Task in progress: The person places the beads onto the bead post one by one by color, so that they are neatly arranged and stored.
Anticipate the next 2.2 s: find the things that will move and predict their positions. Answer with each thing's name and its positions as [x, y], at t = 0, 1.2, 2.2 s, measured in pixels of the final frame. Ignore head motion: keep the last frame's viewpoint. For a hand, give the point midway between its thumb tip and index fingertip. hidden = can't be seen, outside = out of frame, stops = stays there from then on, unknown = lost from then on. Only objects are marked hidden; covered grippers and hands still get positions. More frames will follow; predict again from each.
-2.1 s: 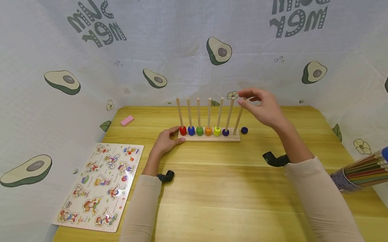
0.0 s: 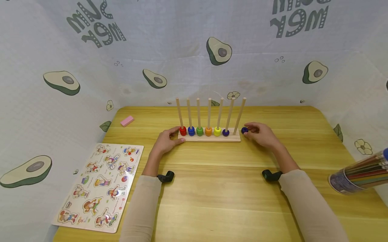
purple wooden bead: [245, 130] [259, 99] [234, 95]
right hand: [253, 129] [267, 99] [241, 95]

